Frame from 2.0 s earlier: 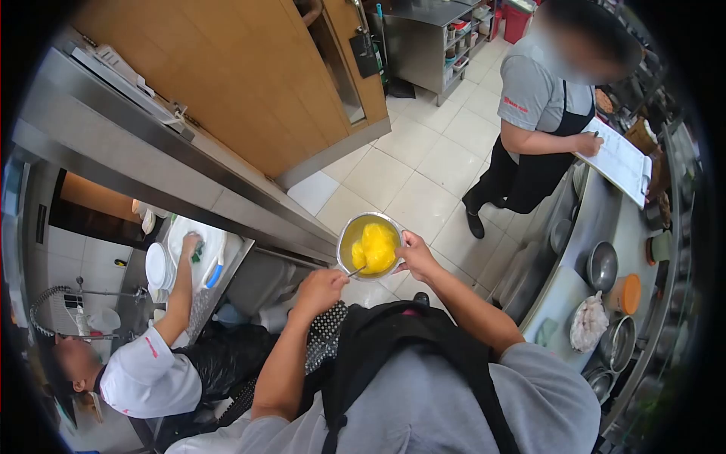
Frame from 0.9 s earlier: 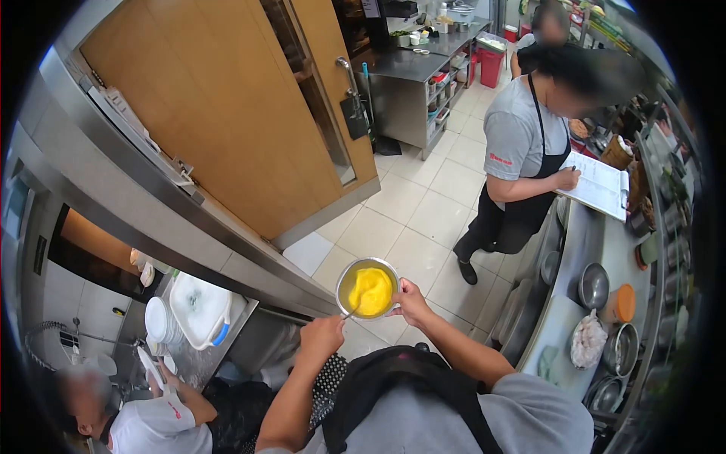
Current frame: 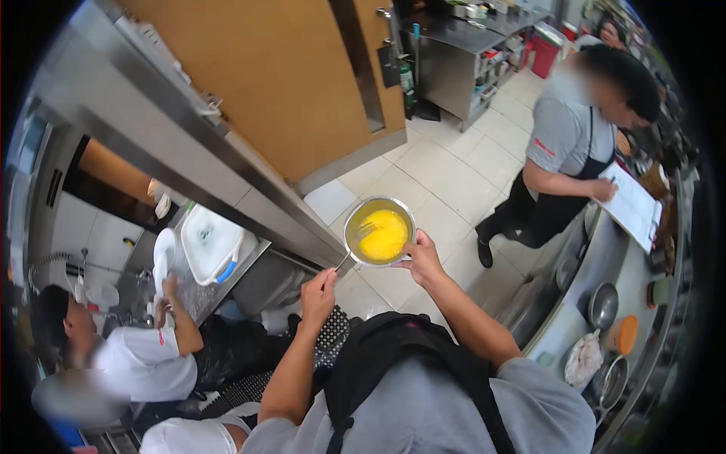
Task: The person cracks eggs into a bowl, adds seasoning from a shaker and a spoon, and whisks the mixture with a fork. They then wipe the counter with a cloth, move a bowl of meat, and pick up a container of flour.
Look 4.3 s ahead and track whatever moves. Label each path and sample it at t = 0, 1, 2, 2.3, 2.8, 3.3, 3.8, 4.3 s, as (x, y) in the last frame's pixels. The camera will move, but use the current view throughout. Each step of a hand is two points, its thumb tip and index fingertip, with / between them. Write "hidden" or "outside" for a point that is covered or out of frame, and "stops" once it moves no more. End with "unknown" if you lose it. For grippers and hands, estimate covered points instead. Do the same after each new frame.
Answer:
steel bowl of beaten eggs: (379, 230) (291, 252) (517, 289) (551, 294) (567, 338) (587, 372) (597, 334) (615, 296)
metal fork: (349, 250) (169, 213) hidden hidden hidden hidden hidden hidden
left hand: (330, 272)/(331, 268) (175, 229)/(175, 222) (250, 240)/(254, 231) (346, 259)/(343, 253) (457, 244)/(454, 242) (598, 293)/(592, 292) (605, 277)/(600, 275) (633, 265)/(626, 269)
right hand: (400, 244)/(405, 236) (273, 253)/(273, 235) (516, 319)/(529, 309) (554, 325)/(565, 316) (570, 360)/(579, 354) (589, 386)/(594, 387) (603, 347)/(606, 350) (623, 309)/(625, 310)

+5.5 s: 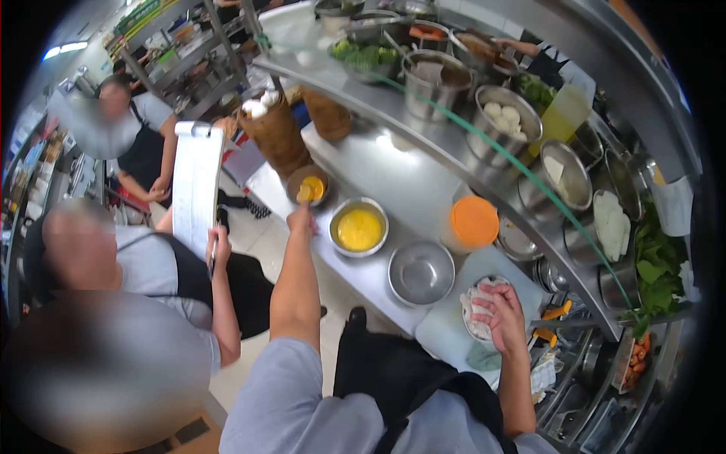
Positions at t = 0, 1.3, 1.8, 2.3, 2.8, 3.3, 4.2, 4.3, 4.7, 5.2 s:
small steel bowl of orange-yellow pieces: (309, 187) (301, 33) (315, 36) stops
green cloth: (483, 358) (483, 358) (515, 353) (480, 355) (395, 330) (283, 208) (443, 343) (454, 341) (458, 345) (445, 337)
steel bowl of pale raw meat: (482, 309) (482, 309) (482, 309) (482, 309) (482, 309) (482, 309) (482, 309) (482, 309) (491, 312) (467, 315)
left hand: (303, 195)/(308, 205) (279, 26)/(280, 36) (314, 157)/(317, 163) (410, 314)/(407, 315) (400, 330)/(396, 314) (287, 216)/(286, 202) (421, 343)/(436, 348) (432, 344)/(445, 349) (455, 328)/(463, 324) (435, 300)/(430, 302)
right hand: (496, 291)/(495, 287) (526, 373)/(533, 372) (509, 351)/(518, 342) (477, 367)/(487, 352) (391, 350)/(399, 325) (395, 337)/(395, 327) (491, 339)/(495, 335) (488, 337)/(493, 336) (487, 334)/(494, 332) (481, 341)/(486, 326)

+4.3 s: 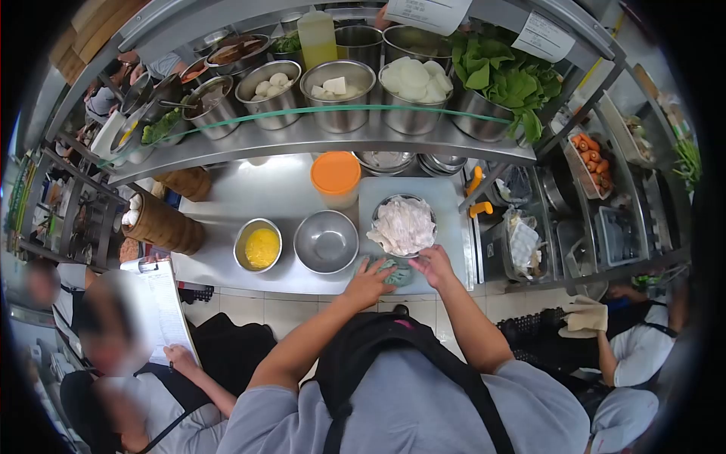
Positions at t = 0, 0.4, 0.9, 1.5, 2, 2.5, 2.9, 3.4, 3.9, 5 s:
steel bowl of beaten eggs: (259, 245) (259, 245) (259, 245) (259, 245) (259, 245) (259, 245) (259, 245) (259, 245) (280, 248) hidden
green cloth: (394, 272) (392, 273) (378, 275) (364, 277) (398, 227) (385, 240) (471, 234) hidden hidden (442, 267)
steel bowl of pale raw meat: (404, 226) (404, 228) (369, 246) (218, 238) (212, 234) stops
empty steel bowl: (327, 242) (327, 242) (327, 242) (327, 242) (327, 242) (327, 242) (332, 241) (412, 230) stops
left hand: (378, 288)/(394, 285) (376, 262)/(381, 254) (334, 254)/(334, 258) (211, 259)/(211, 261) (212, 252)/(214, 252) (262, 276)/(272, 286) (323, 260)/(326, 260) (274, 257)/(272, 264) (271, 263)/(269, 266) (467, 271)/(461, 271)
right hand: (421, 248)/(427, 244) (419, 247)/(426, 241) (403, 256)/(400, 241) (373, 265)/(366, 248) (413, 213)/(411, 201) (390, 234)/(379, 226) (461, 249)/(459, 228) (425, 248)/(428, 236) (504, 275)/(502, 273) (452, 278)/(451, 279)

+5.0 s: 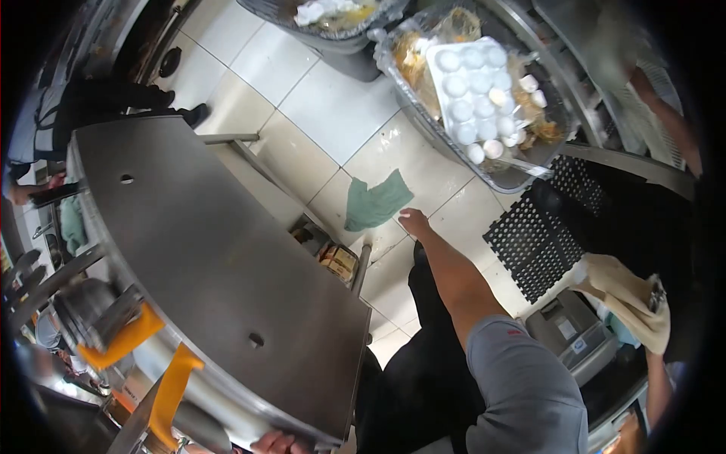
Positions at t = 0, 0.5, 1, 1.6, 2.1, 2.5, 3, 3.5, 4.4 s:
green cloth: (375, 201) (375, 201) (369, 202) outside outside (263, 405) (260, 449) stops

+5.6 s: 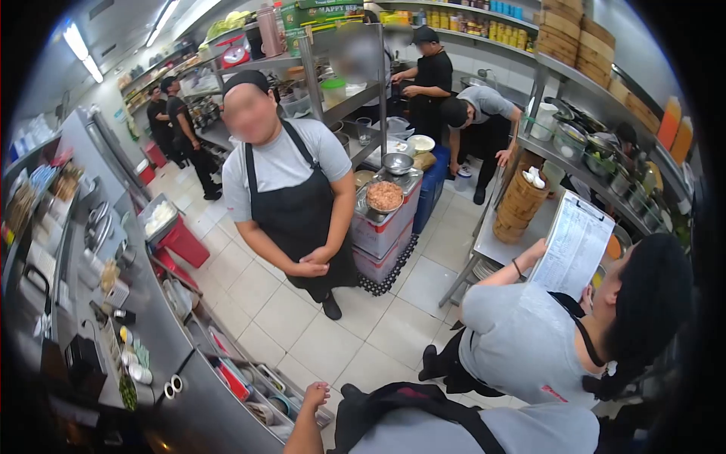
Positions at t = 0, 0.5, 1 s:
left hand: (324, 383)/(326, 381) (282, 340)/(282, 343) (306, 293)/(306, 298)
right hand: (458, 386)/(463, 380) (391, 202)/(390, 203) (364, 76)/(358, 72)

